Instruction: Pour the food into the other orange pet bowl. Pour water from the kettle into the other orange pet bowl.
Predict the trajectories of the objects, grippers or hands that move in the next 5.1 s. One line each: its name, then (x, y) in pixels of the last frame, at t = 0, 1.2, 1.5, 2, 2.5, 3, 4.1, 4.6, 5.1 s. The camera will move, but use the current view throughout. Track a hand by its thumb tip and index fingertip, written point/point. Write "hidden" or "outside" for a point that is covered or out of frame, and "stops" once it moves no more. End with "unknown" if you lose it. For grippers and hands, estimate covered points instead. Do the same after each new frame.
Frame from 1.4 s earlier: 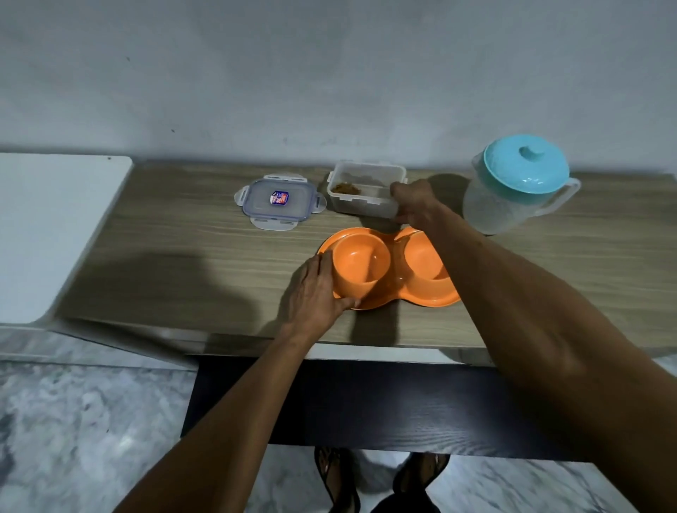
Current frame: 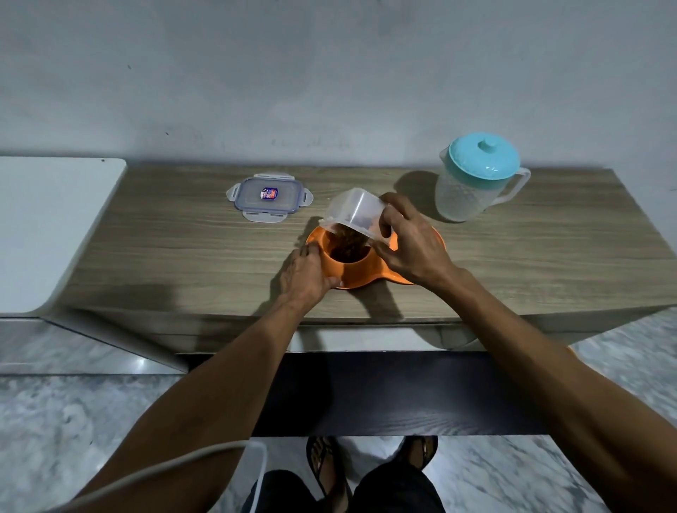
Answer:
clear plastic food box: (355, 215) (351, 174) (347, 184) stops
water pitcher with turquoise lid: (476, 179) (476, 179) (476, 179) (476, 179) (476, 179) (480, 175) (465, 199) (459, 202) (458, 197)
left hand: (342, 279)/(318, 242) (344, 280)/(317, 240) (342, 277)/(316, 237) (348, 273)/(320, 221) (425, 267)/(387, 218) (417, 269)/(385, 219) (411, 269)/(381, 223) (401, 267)/(382, 224) (400, 268)/(381, 225)
right hand: (374, 244)/(386, 234) (375, 174)/(386, 175) (372, 183)/(377, 185) (421, 185)/(418, 190) (541, 192)/(532, 201) (522, 150)/(508, 176) (462, 147)/(473, 170) (448, 150)/(461, 170) (443, 146)/(456, 163)

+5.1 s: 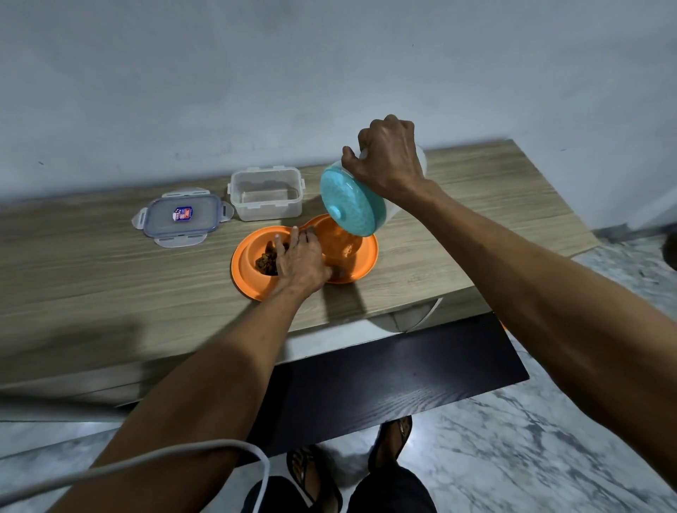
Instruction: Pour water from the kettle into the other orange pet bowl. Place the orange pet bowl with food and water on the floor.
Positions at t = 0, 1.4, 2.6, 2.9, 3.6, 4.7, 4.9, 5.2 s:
orange double pet bowl: (305, 255) (305, 255) (305, 255) (305, 255) (310, 255) (555, 264) (641, 267) outside
water pitcher with turquoise lid: (370, 193) (364, 187) (381, 162) (376, 167) stops
left hand: (335, 269)/(308, 228) (329, 269)/(309, 230) (345, 270)/(308, 224) (346, 271)/(310, 224) (264, 250)/(230, 256) (552, 267)/(513, 265) (654, 267)/(610, 263) outside
right hand: (347, 141)/(364, 157) (335, 144)/(354, 152) (411, 149)/(411, 156) (405, 150)/(405, 160) (367, 215)/(377, 230) outside/(675, 284) outside outside

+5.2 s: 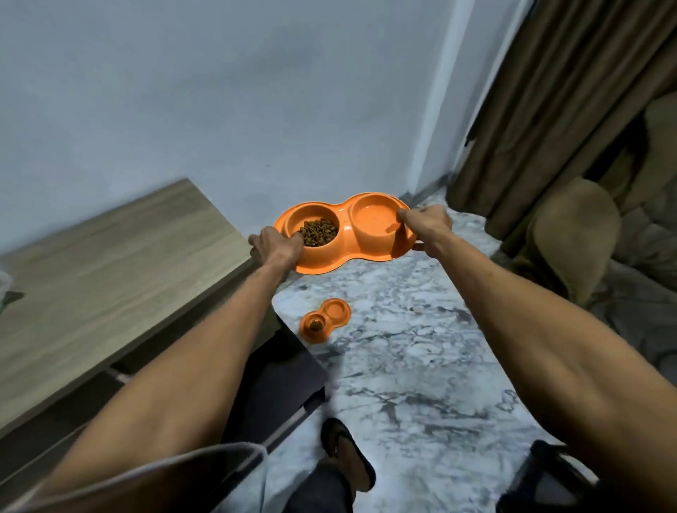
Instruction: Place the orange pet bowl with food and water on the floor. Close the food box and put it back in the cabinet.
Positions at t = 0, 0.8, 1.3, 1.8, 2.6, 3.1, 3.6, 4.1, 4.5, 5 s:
orange double pet bowl: (345, 232) (383, 216) (378, 272) (373, 289) (371, 297) stops
left hand: (297, 233)/(283, 242) (363, 219)/(353, 229) (366, 279)/(359, 287) (362, 299)/(359, 303) (357, 277)/(346, 286) (317, 219)/(308, 228) (169, 268)/(147, 284) outside outside outside
right hand: (395, 215)/(405, 221) (411, 203)/(417, 205) (396, 260)/(398, 260) (388, 278)/(391, 277) (382, 252)/(384, 258) (344, 209)/(348, 211) (233, 225)/(232, 232) (25, 316)/(29, 324) outside outside

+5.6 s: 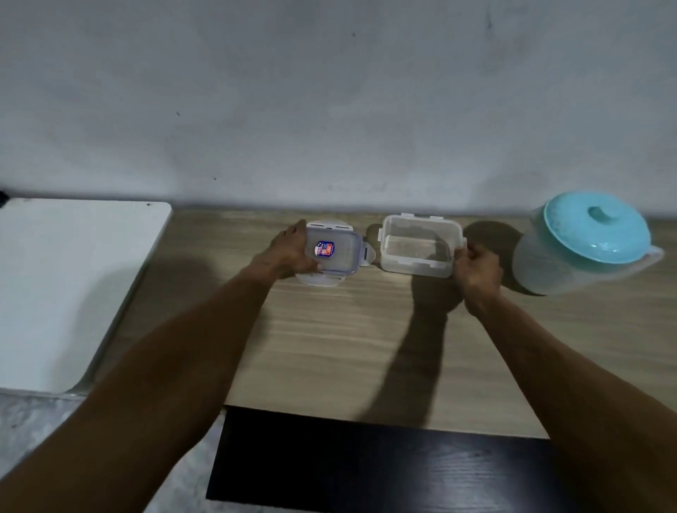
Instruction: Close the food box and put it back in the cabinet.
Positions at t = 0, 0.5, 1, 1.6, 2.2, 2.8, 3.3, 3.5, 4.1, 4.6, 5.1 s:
blue-rimmed food box lid: (326, 251) (326, 247) (349, 208) (417, 233) (420, 235) (415, 236) (415, 235) (416, 235) (421, 235) stops
left hand: (324, 270)/(302, 231) (311, 254)/(298, 228) (310, 192)/(315, 188) (387, 209)/(387, 207) (406, 225)/(374, 208) (403, 244)/(384, 231) (402, 246)/(380, 228) (405, 246)/(379, 229) (400, 242)/(370, 226) (397, 245)/(389, 241) (396, 248)/(392, 240)
right hand: (461, 245)/(459, 245) (461, 250)/(463, 243) (459, 248)/(461, 241) (468, 249)/(453, 246) (456, 250)/(476, 245) (420, 277)/(420, 205) (422, 274)/(413, 206) (420, 278)/(420, 203) (448, 241)/(450, 243) stops

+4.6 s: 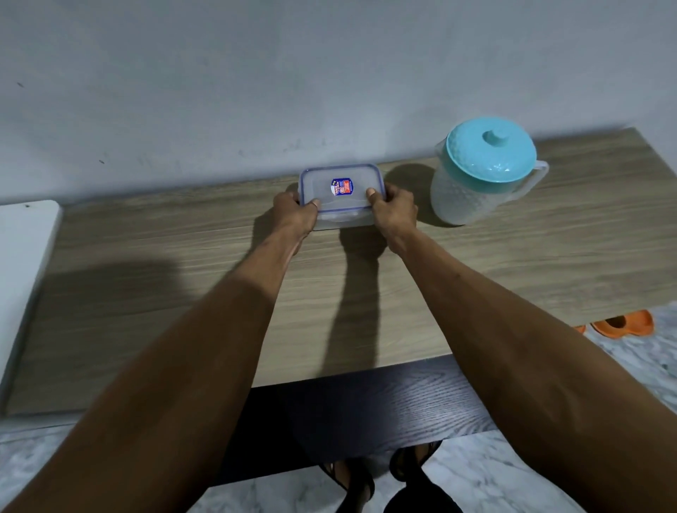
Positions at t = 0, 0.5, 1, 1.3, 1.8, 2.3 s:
clear plastic food box: (343, 202) (344, 206) (368, 265) (401, 375) (385, 450) (335, 356)
blue-rimmed food box lid: (342, 188) (343, 192) (367, 250) (400, 360) (383, 439) (334, 347)
left hand: (319, 202)/(312, 199) (318, 204)/(314, 197) (329, 276)/(328, 272) (359, 404)/(347, 377) (350, 479)/(339, 451) (315, 374)/(296, 361)
right hand: (368, 190)/(372, 191) (371, 192)/(374, 194) (407, 250)/(399, 249) (453, 360)/(438, 344) (422, 439)/(417, 419) (360, 351)/(362, 343)

